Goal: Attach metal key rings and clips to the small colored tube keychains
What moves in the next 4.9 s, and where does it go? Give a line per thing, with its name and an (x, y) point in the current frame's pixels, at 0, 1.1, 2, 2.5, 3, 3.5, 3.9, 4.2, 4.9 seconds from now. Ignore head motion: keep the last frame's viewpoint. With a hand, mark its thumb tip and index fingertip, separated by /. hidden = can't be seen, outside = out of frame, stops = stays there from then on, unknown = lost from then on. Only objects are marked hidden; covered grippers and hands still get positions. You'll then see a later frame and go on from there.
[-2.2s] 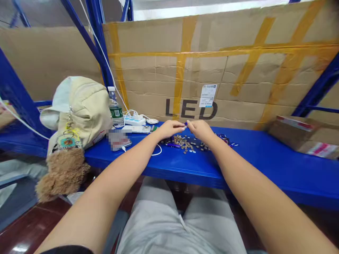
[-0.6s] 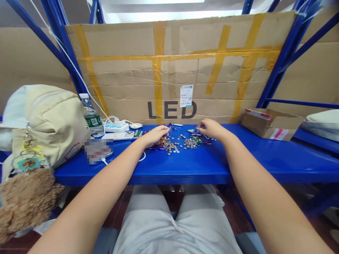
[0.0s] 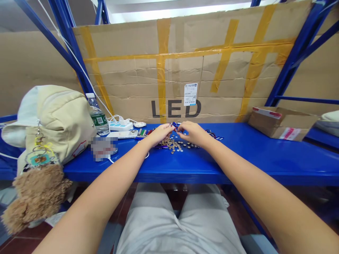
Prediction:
purple tube keychain body: (173, 128) (173, 129) (175, 131) (162, 131) hidden hidden hidden hidden hidden
green tube keychain body: hidden hidden hidden hidden hidden hidden (162, 119) (168, 129) (176, 129)
left hand: (177, 126)/(173, 131) (177, 133)/(169, 136) (178, 132)/(177, 137) (165, 129)/(166, 126) (155, 130)/(157, 130) (164, 129)/(163, 128) (161, 125)/(161, 124) (170, 134)/(170, 130) (175, 134)/(178, 131)
right hand: (179, 133)/(177, 133) (180, 128)/(183, 128) (178, 132)/(179, 134) (184, 125)/(187, 130) (184, 131)/(188, 135) (184, 129)/(187, 133) (186, 131)/(186, 134) (185, 134)/(183, 135) (179, 126)/(177, 127)

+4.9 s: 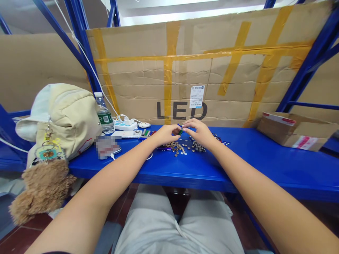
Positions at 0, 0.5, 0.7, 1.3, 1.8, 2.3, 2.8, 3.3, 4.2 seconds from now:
left hand: (179, 136)/(182, 133) (179, 132)/(183, 128) (176, 130)/(180, 127) (175, 137)/(179, 137) (174, 131)/(178, 131) (178, 136)/(180, 132) stops
right hand: (184, 128)/(182, 129) (183, 128)/(180, 127) (185, 130)/(184, 126) (188, 134)/(186, 133) (187, 145)/(185, 146) (186, 132)/(185, 132) (185, 132)/(183, 128) (184, 143)/(181, 144) (185, 143)/(185, 143)

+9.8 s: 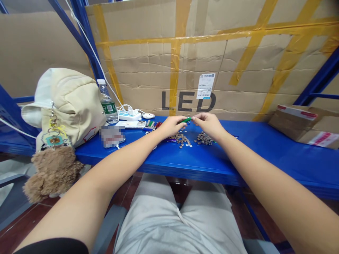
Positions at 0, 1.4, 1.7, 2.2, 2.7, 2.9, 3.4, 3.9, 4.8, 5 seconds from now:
green cap with metal clip: hidden hidden hidden hidden (215, 130) (207, 123) (193, 119) stops
right hand: (191, 118)/(192, 120) (194, 120)/(198, 124) (193, 119)/(200, 126) (199, 117)/(202, 125) (217, 134)/(218, 136) (206, 123)/(209, 128) (192, 124)/(194, 129) (196, 123)/(197, 127) stops

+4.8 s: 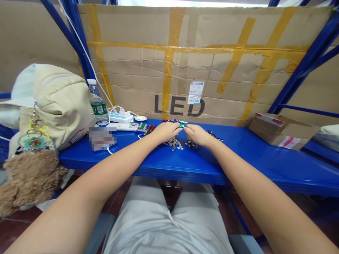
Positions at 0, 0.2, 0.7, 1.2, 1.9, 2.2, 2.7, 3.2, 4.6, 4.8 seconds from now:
green tube keychain body: (181, 126) (181, 125) (180, 125) (173, 119) stops
black tube keychain body: hidden hidden hidden hidden (174, 122) (171, 131) (175, 127) (176, 127) (178, 126) (180, 127)
left hand: (182, 128)/(179, 129) (182, 127)/(181, 128) (181, 127)/(178, 128) (170, 116)/(168, 109) (176, 125)/(175, 123) (170, 135)/(173, 133) (177, 130)/(181, 126) (179, 129)/(177, 126) (178, 130)/(182, 126) (179, 130)/(183, 127)
right hand: (185, 128)/(189, 134) (187, 126)/(189, 132) (186, 129)/(190, 135) (190, 125)/(193, 130) (185, 137)/(183, 138) (186, 143)/(182, 143) (188, 144)/(187, 145) (188, 144)/(190, 145) (193, 148)/(191, 145) (193, 149)/(191, 148)

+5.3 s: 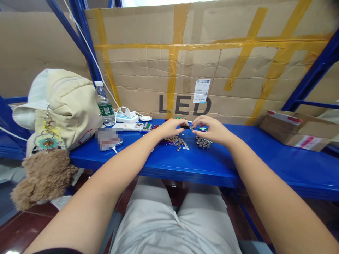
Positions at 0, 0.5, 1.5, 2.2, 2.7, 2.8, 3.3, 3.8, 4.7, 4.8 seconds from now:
left hand: (184, 130)/(189, 127) (182, 126)/(186, 123) (180, 124)/(185, 121) (180, 131)/(183, 129) (185, 130)/(190, 129) (186, 130)/(190, 129) (185, 127)/(190, 125) (183, 128)/(186, 126) (182, 131)/(187, 128) (182, 131)/(186, 128)
right hand: (193, 131)/(193, 130) (192, 130)/(191, 130) (192, 126)/(192, 125) (191, 130)/(191, 129) (191, 127)/(191, 127) (191, 127)/(191, 126) (193, 128)/(193, 123) (193, 129)/(191, 125) (189, 137)/(188, 139) (190, 133)/(189, 134)

